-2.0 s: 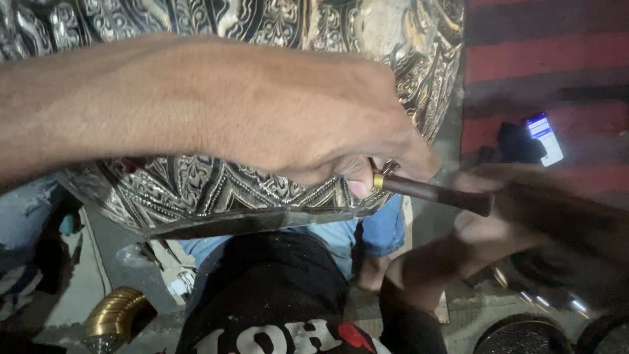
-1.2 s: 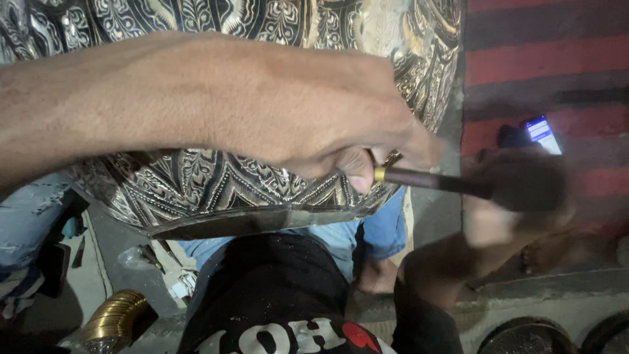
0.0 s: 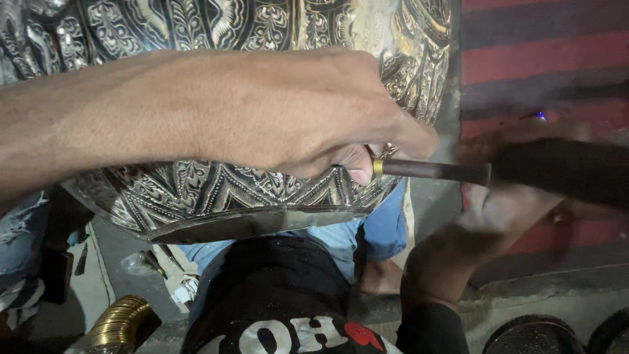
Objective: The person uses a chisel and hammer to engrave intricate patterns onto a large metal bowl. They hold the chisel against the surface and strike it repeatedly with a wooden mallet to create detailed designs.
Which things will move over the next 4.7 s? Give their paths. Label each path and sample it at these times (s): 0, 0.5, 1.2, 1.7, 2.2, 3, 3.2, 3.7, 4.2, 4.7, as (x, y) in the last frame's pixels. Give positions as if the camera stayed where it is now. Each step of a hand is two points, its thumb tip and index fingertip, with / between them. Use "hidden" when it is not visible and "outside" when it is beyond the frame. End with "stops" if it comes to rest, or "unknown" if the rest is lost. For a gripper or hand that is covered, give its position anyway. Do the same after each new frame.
metal chisel with brass collar: (418, 169) (418, 169) (418, 164) (415, 164) (415, 160) (417, 162) (416, 164) (426, 75) (401, 139) (388, 141)
wooden mallet with red tape: (560, 170) (522, 158) (566, 166) (538, 160) (587, 177) (522, 161) (552, 190) (429, 173) (550, 98) (420, 67)
left hand: (358, 151)/(416, 158) (362, 146)/(415, 156) (368, 148)/(385, 159) (374, 148)/(368, 162) (356, 140)/(348, 160) (371, 149)/(351, 155) (360, 158)/(388, 156) (380, 138)/(387, 77) (360, 176)/(365, 138) (368, 166)/(384, 136)
right hand: (508, 151)/(548, 137) (498, 147)/(545, 134) (501, 140)/(535, 132) (490, 150)/(534, 140) (480, 155)/(535, 144) (469, 163)/(543, 148) (465, 161)/(545, 143) (374, 170)/(402, 155) (466, 132)/(562, 80) (474, 138)/(563, 88)

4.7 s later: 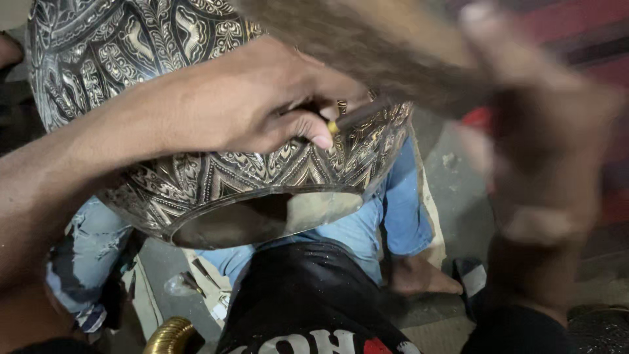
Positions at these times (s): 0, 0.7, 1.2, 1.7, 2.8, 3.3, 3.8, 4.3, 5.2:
metal chisel with brass collar: (356, 117) (348, 111) (352, 107) (348, 112) (358, 103) (359, 100) (357, 104) (360, 99) (364, 97)
wooden mallet with red tape: (378, 49) (535, 28) (452, 35) (408, 55) (548, 89) (510, 49) (515, 93) (501, 54) (464, 37)
left hand: (339, 141)/(355, 116) (326, 126)/(345, 113) (324, 124)/(349, 102) (331, 126)/(350, 112) (337, 124)/(357, 99) (331, 133)/(345, 109) (333, 143)/(330, 113) (340, 136)/(351, 103) (339, 120)/(356, 99)
right hand: (447, 105)/(509, 37) (440, 109)/(510, 11) (452, 118)/(508, 72) (454, 122)/(516, 43) (454, 110)/(475, 83) (465, 114)/(518, 76) (452, 101)/(553, 28) (452, 97)/(504, 34) (456, 94)/(518, 25)

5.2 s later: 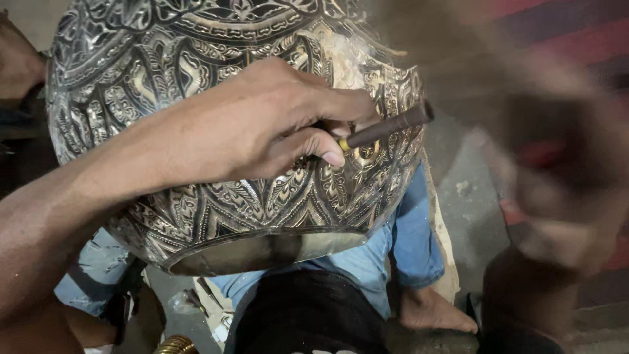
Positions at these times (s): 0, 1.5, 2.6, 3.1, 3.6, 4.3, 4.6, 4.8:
metal chisel with brass collar: (374, 133) (373, 126) (377, 121) (231, 58) (309, 103) (317, 100) (320, 111) (321, 107)
wooden mallet with red tape: (486, 69) (454, 57) (543, 128) (491, 160) (490, 149) (440, 1) (288, 68) (287, 47)
left hand: (346, 157)/(366, 134) (348, 157)/(349, 141) (334, 150)/(353, 134) (286, 102)/(276, 68) (316, 135)/(311, 95) (312, 138)/(312, 112) (303, 132)/(313, 108) (304, 138)/(313, 113)
right hand: (477, 127)/(549, 58) (480, 123)/(540, 57) (479, 147)/(570, 91) (422, 175)/(460, 167) (433, 157)/(456, 155) (452, 43)/(472, 6) (470, 38)/(488, 5) (460, 48)/(477, 17)

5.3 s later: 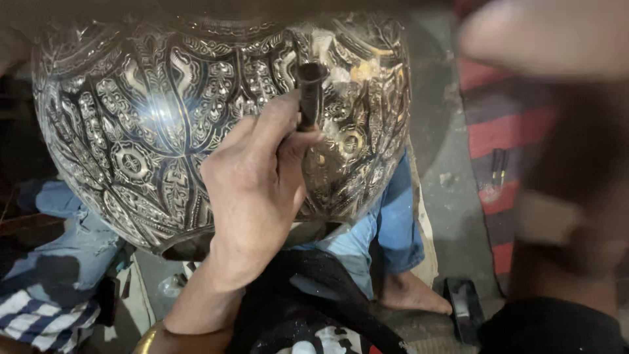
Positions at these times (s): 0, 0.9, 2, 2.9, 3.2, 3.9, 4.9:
metal chisel with brass collar: (310, 101) (313, 105) (296, 118) (302, 114) (306, 119) (308, 125) (309, 134)
wooden mallet with red tape: (265, 10) (230, 25) (256, 57) (237, 25) (235, 29) (418, 40) (278, 65)
left hand: (293, 136)/(299, 109) (282, 150)/(303, 109) (276, 146)/(288, 123) (278, 154)/(294, 124) (278, 157)/(298, 120) (285, 157)/(306, 121) (292, 152)/(294, 138)
right hand: (438, 57)/(453, 25) (444, 77)/(456, 48) (435, 73)/(443, 38) (443, 88)/(450, 60) (443, 84)/(452, 49) (452, 105)/(464, 73) (461, 118)/(471, 90)

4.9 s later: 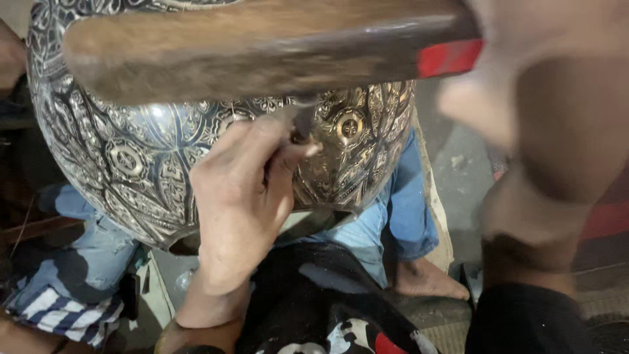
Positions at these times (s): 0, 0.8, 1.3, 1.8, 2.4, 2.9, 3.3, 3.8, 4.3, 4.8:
metal chisel with brass collar: (304, 120) (310, 123) (319, 116) (324, 115) (326, 110) (327, 108) (328, 106) (267, 130) stops
wooden mallet with red tape: (270, 51) (229, 42) (249, 38) outside (297, 22) (313, 23) (442, 14) (354, 32) (204, 52) (199, 69)
left hand: (288, 141)/(288, 125) (290, 149)/(308, 125) (282, 153)/(309, 114) (289, 148)/(313, 114) (285, 150)/(315, 109) (285, 155)/(317, 106) (281, 155)/(313, 104) (294, 148)/(278, 125) (284, 148)/(278, 135) (287, 148)/(275, 140)
right hand: (467, 94)/(476, 62) (452, 81)/(457, 45) (458, 64)/(460, 24) (447, 49)/(446, 5) (459, 53)/(458, 7) (465, 47)/outside (464, 60)/(464, 14) (466, 78)/(465, 42) (463, 93)/(446, 60) (438, 97)/(403, 67)

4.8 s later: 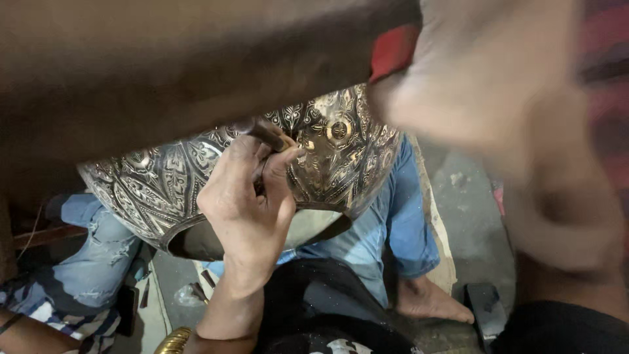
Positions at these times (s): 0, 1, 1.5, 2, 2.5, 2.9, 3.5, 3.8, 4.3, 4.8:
metal chisel with brass collar: (267, 135) hidden hidden hidden (295, 181) (295, 190) (299, 190) (304, 191) (308, 197) (314, 198)
wooden mallet with red tape: (206, 74) (201, 147) (224, 123) (203, 147) (263, 174) (264, 164) (274, 188) (279, 186) (294, 195) (296, 201)
left hand: (283, 150)/(273, 141) (283, 157)/(275, 151) (284, 173)/(272, 168) (285, 156)/(278, 149) (298, 183)/(291, 184) (306, 193)/(301, 190) (309, 193)/(304, 191) (311, 194)/(308, 191) (314, 197)/(312, 195) (318, 201)/(316, 198)
right hand: (416, 101)/(382, 74) (418, 115)/(395, 91) (423, 122)/(405, 99) (409, 131)/(393, 110) (370, 163)/(357, 152) (364, 172)/(355, 165) (359, 179)/(351, 172) (359, 184)/(354, 178) (355, 189)/(351, 184) (355, 190)/(353, 186)

